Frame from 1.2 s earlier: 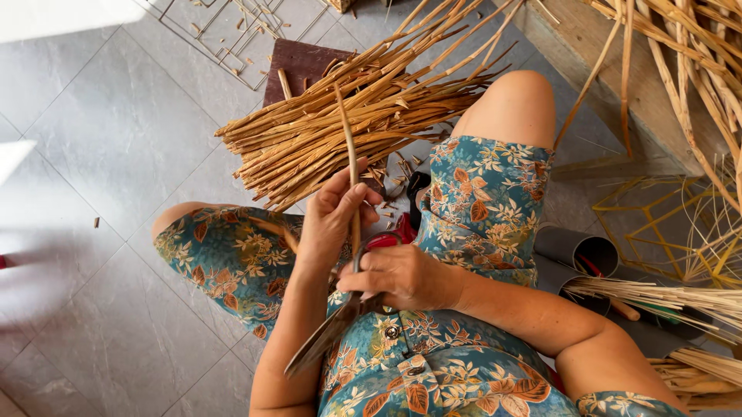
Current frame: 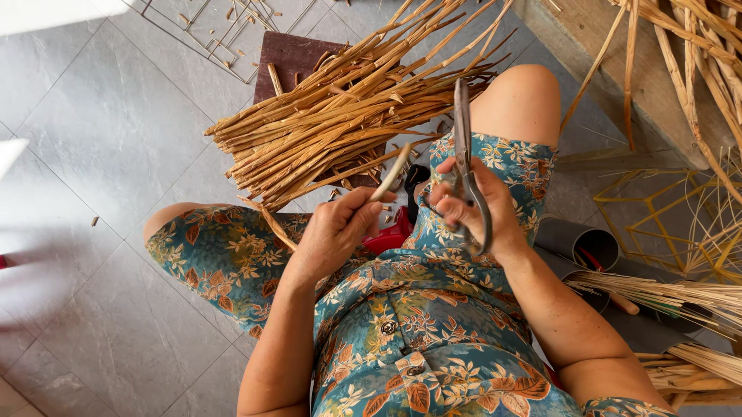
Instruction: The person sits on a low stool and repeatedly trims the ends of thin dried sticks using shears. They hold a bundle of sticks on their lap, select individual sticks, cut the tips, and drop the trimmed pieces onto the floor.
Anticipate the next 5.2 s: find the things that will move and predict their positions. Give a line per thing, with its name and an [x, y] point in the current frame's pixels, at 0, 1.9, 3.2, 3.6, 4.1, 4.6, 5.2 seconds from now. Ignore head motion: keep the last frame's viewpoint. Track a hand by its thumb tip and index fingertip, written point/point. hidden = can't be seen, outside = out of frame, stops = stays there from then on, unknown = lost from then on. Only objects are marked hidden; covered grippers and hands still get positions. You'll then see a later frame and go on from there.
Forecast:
large metal shears: [465, 171] [606, 76] [540, 129] [470, 197] [607, 185] [520, 196] [467, 186]
dried tan stick: hidden hidden [317, 167] [388, 162] [457, 203] [436, 200] [434, 189]
left hand: [383, 207]/[394, 200] outside [301, 132]/[305, 116] [371, 148]/[366, 132] [443, 216]/[450, 195] [442, 205]/[444, 201] [433, 192]/[441, 183]
right hand: [441, 205]/[441, 176] [556, 89]/[571, 71] [501, 137]/[512, 118] [430, 208]/[452, 173] [518, 210]/[540, 166] [470, 207]/[510, 138] [441, 243]/[479, 170]

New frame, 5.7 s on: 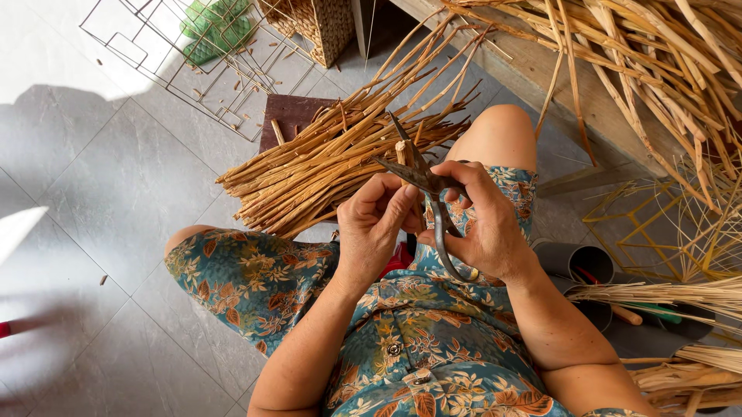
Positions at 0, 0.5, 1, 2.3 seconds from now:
large metal shears: [427, 185] [429, 187] [443, 186] [455, 207]
dried tan stick: [408, 185] [407, 187] [417, 195] [343, 220]
left hand: [411, 189]/[417, 190] [407, 184]/[414, 184] [421, 194]/[425, 195] [356, 199]/[361, 183]
right hand: [418, 238]/[437, 171] [423, 229]/[433, 173] [428, 224]/[439, 170] [431, 216]/[440, 172]

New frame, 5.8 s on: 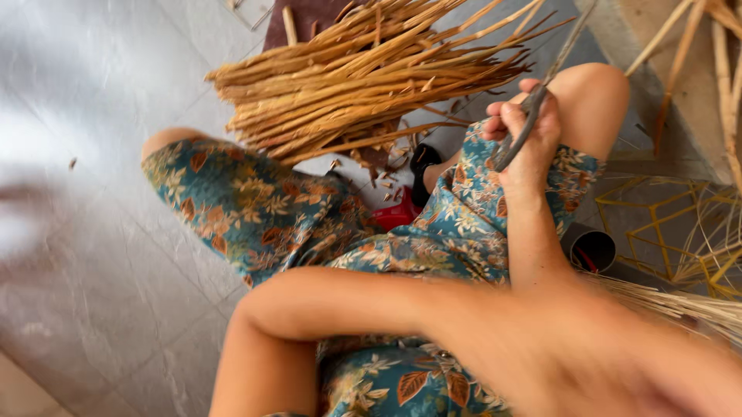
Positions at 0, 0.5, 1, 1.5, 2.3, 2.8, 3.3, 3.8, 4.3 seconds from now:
large metal shears: [538, 97] [525, 98] [537, 100] [456, 153] [561, 165] [471, 172] [472, 170] [476, 168] [595, 151]
dried tan stick: hidden [323, 85] [281, 69] [337, 114] [415, 179] [442, 180] [442, 188] [441, 195] [474, 176]
left hand: [625, 405]/outside [319, 93]/[311, 92] [238, 85]/[246, 52] [314, 109]/[304, 78] [467, 177]/[469, 161] [443, 151]/[443, 144] [441, 152]/[442, 149] [453, 163]/[452, 158] [462, 220]/[460, 221]
right hand: [509, 104]/[525, 81] [499, 109]/[513, 89] [512, 106]/[524, 90] [428, 192]/[430, 158] [502, 174]/[541, 143] [426, 215]/[477, 142] [433, 214]/[473, 153] [443, 208]/[467, 156] [525, 169]/[542, 138]

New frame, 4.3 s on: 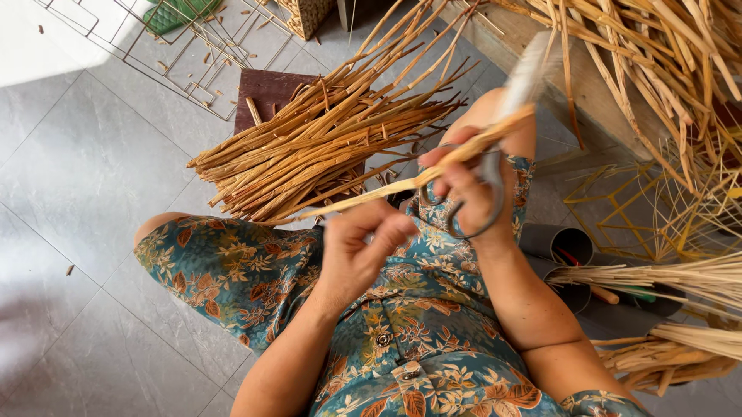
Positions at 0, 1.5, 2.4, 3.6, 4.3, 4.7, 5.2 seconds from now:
large metal shears: [499, 139] [449, 143] [654, 120] [552, 114] [535, 107] [524, 113] [409, 173]
dried tan stick: [412, 183] [342, 239] [446, 174] hidden hidden hidden hidden
dried tan stick: hidden hidden hidden hidden [360, 178] [331, 196] [313, 150]
left hand: [411, 222]/[413, 225] [347, 192]/[359, 187] [365, 225]/[370, 207] outside [341, 192]/[334, 187] [334, 198]/[337, 193] [351, 172]/[333, 140]
right hand: [449, 167]/[457, 139] [428, 170]/[431, 150] [601, 106]/[627, 94] [514, 115]/[520, 105] [494, 110]/[504, 104] [480, 116]/[494, 108] [385, 197]/[388, 182]

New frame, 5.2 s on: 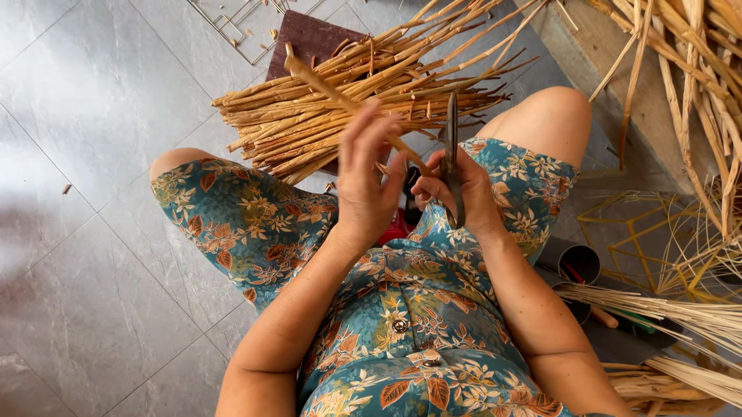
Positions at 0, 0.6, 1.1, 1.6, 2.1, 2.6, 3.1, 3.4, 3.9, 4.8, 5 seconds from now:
large metal shears: [451, 162] [444, 187] [450, 180] [446, 186] [443, 189] [460, 179] [414, 197] [431, 220] [420, 222] [509, 160] [483, 161]
dried tan stick: [365, 118] [368, 171] [405, 189] [396, 188] [422, 197] [433, 204] [362, 198] [386, 224] [397, 171] [388, 177] [433, 204]
left hand: [397, 150]/[391, 112] [355, 129]/[358, 106] [405, 159]/[404, 139] [402, 160]/[400, 152] [419, 167]/[419, 163] [434, 166]/[436, 164] [280, 164]/[290, 137] [283, 130]/[289, 119] [405, 167]/[409, 148] [384, 199]/[389, 195] [411, 217]/[410, 216]
right hand: [420, 182]/[426, 166] [417, 203]/[428, 160] [423, 225]/[450, 167] [418, 236]/[446, 172] [414, 237]/[443, 175] [437, 216]/[453, 168] [401, 209]/[411, 182] [430, 208]/[451, 187] [413, 232]/[420, 205] [484, 178]/[483, 155] [452, 183]/[454, 162]

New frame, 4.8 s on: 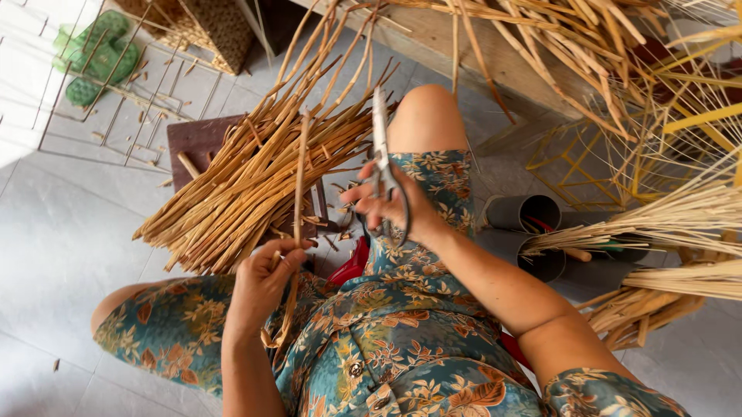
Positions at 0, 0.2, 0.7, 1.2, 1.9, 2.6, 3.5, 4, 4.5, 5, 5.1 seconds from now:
large metal shears: [384, 171] [360, 183] outside [599, 67] [363, 141] [319, 195] [324, 202] [302, 221] [301, 222] [308, 221] [312, 222]
dried tan stick: [298, 232] [345, 238] hidden hidden hidden hidden hidden hidden hidden hidden hidden
dried reddish-tan stick: hidden hidden hidden hidden [243, 218] [272, 202] [269, 237] [276, 241] [285, 237] [291, 233] [292, 233]
left hand: [302, 253]/[308, 246] [336, 256]/[338, 254] [86, 140]/[66, 77] [181, 213]/[181, 207] [228, 221]/[229, 222] [277, 214]/[261, 204] [251, 220]/[255, 203] [268, 226]/[264, 213] [276, 224]/[279, 215] stops
right hand: [367, 198]/[364, 176] [340, 217]/[339, 196] outside [593, 43]/[615, 40] [350, 153]/[352, 139] [311, 226]/[314, 200] [316, 234]/[308, 196] [301, 275]/[292, 207] [299, 276]/[290, 207] [305, 274]/[303, 207] [306, 268]/[305, 208]

